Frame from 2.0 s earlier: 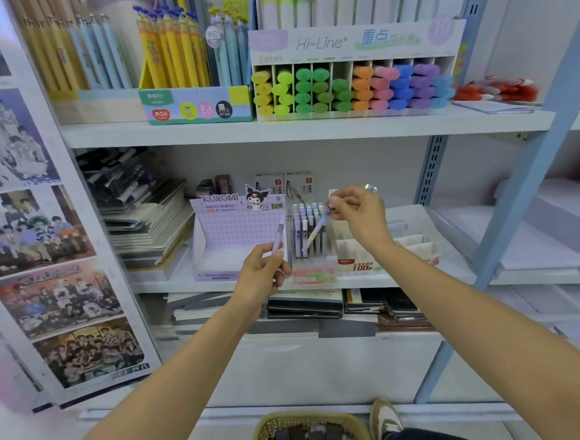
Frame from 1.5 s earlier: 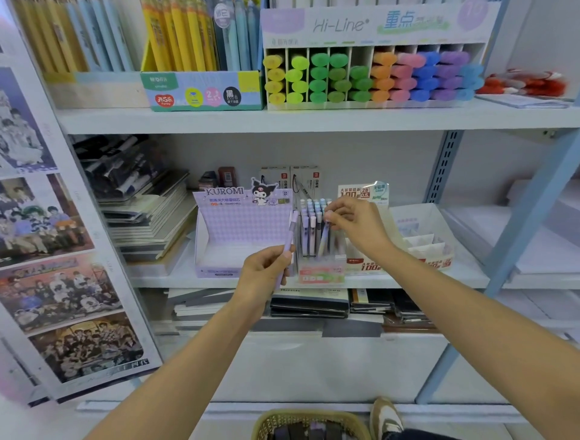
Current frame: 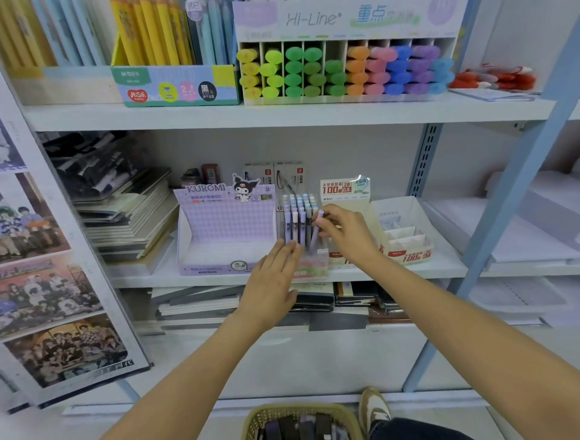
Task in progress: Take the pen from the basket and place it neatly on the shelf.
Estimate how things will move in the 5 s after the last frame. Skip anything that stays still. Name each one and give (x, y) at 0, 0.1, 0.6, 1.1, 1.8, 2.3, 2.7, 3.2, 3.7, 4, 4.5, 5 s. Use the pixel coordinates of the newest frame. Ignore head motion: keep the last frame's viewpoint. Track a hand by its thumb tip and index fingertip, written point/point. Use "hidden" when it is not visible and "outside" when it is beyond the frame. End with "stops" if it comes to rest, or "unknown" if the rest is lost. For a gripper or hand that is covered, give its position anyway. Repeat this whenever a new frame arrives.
mint gradient pen: hidden hidden hidden hidden outside outside outside (254, 426) (303, 439) outside outside outside
left hand: (297, 283)/(298, 239) (297, 285)/(298, 239) (294, 286)/(299, 241) (253, 402)/(256, 385) outside outside outside outside outside outside outside outside
right hand: (317, 218)/(314, 218) (316, 217)/(314, 211) (310, 225)/(309, 203) (276, 371)/(273, 370) outside/(261, 433) outside outside (266, 438)/(263, 439) outside outside outside outside/(341, 435)

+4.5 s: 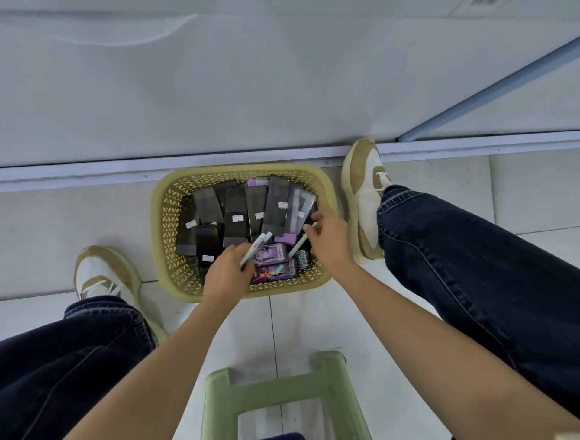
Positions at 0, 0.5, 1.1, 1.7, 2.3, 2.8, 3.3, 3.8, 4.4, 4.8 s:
grey pen with white cap: (257, 249) (244, 245) (96, 176) hidden hidden hidden hidden hidden hidden hidden
mint gradient pen: (251, 250) (234, 247) (2, 241) hidden hidden hidden hidden hidden hidden hidden
teal and yellow gradient pen: (302, 240) (291, 242) (231, 215) hidden hidden hidden hidden hidden hidden hidden
left hand: (251, 256)/(255, 248) (251, 254)/(249, 252) (156, 193)/(170, 201) unknown
right hand: (307, 224)/(314, 216) (294, 228)/(308, 206) (270, 241)/(262, 232) unknown

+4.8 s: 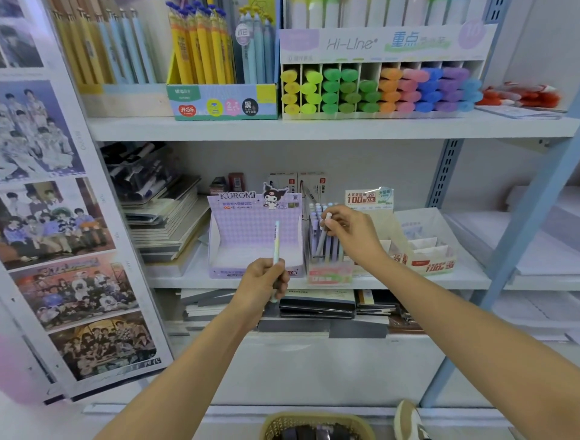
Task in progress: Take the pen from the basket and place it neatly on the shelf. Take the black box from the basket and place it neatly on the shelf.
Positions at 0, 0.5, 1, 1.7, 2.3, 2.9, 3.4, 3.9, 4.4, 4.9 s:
mint gradient pen: (275, 256) (282, 264) (311, 252) (331, 265) (334, 238) (322, 241) stops
left hand: (282, 260)/(287, 270) (286, 265)/(287, 263) (308, 269)/(304, 259) (331, 256)/(341, 248) (312, 288)/(319, 249) (310, 292)/(320, 251) (282, 416)/(289, 402) outside outside outside
right hand: (327, 220)/(321, 213) (315, 232)/(311, 223) (334, 240)/(330, 236) (328, 238)/(319, 227) (341, 223)/(339, 220) (323, 234)/(326, 226) (301, 384)/(300, 379) outside outside outside

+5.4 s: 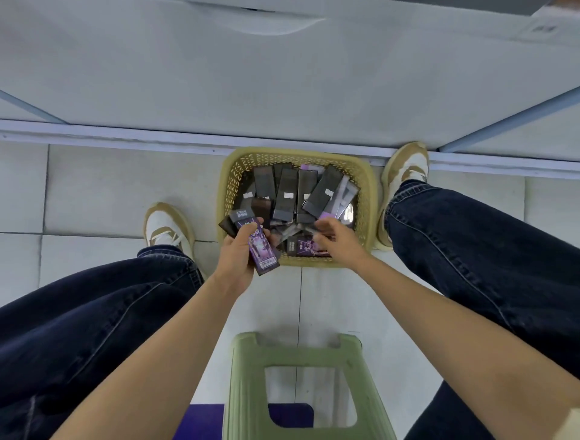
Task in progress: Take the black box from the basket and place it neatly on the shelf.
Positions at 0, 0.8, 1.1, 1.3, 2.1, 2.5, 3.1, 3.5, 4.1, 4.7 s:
black box with holographic purple front: (306, 246) (295, 198) (271, 151) (241, 76) hidden hidden hidden hidden hidden hidden
black box with holographic purple front: hidden (277, 216) (232, 182) hidden hidden hidden hidden hidden hidden hidden
black box with holographic purple front: (257, 242) (257, 245) (219, 229) (71, 252) hidden hidden hidden hidden hidden hidden
black box with holographic purple front: (231, 229) (233, 222) (185, 181) (8, 78) hidden hidden hidden hidden hidden hidden
left hand: (258, 226)/(265, 224) (273, 213)/(276, 216) (272, 182)/(272, 174) (234, 110)/(223, 102) unknown
right hand: (313, 235)/(314, 225) (294, 207)/(289, 205) (276, 172)/(266, 160) (263, 24)/(242, 20) unknown

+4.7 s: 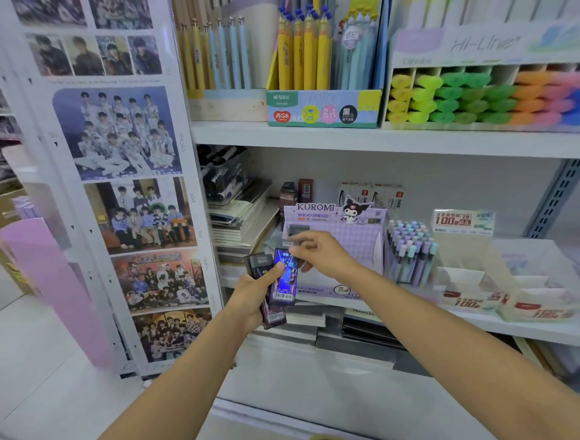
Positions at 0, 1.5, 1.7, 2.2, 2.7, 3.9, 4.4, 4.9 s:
black box with holographic purple front: (285, 273) (296, 247) (296, 243) (296, 243) hidden hidden hidden hidden
black box with holographic purple front: (266, 289) (273, 277) (280, 279) (313, 235) (302, 251) stops
black box with holographic purple front: (252, 270) (254, 272) (259, 271) (266, 275) (263, 277) (306, 270) (309, 258) (320, 263)
left hand: (284, 265)/(288, 272) (280, 273)/(275, 267) (286, 274)/(281, 267) (270, 263)/(274, 261) (275, 275)/(270, 267) (297, 273)/(292, 268) (300, 259)/(304, 269) (305, 285)/(305, 273)
right hand: (290, 248)/(288, 239) (307, 237)/(303, 228) (302, 236)/(301, 225) (333, 217)/(332, 215) (310, 236)/(306, 230) (326, 243)/(320, 231) (330, 270)/(324, 262) (323, 239)/(318, 228)

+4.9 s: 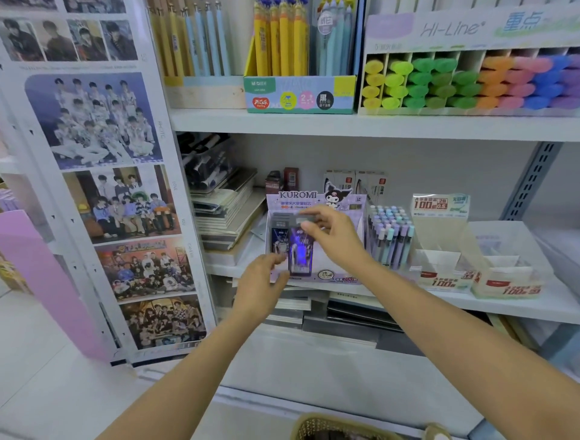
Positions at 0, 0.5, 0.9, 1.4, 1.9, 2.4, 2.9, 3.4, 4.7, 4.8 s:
black box with holographic purple front: (301, 247) (286, 240) (277, 241) (280, 240) hidden hidden hidden hidden hidden hidden
left hand: (287, 269)/(287, 258) (279, 298)/(282, 260) (279, 300)/(282, 261) (279, 305)/(282, 270) outside outside outside outside outside outside
right hand: (303, 224)/(299, 214) (292, 229)/(292, 222) (283, 231)/(274, 216) (291, 259)/(287, 232) outside outside/(356, 433) outside outside/(380, 439) outside outside

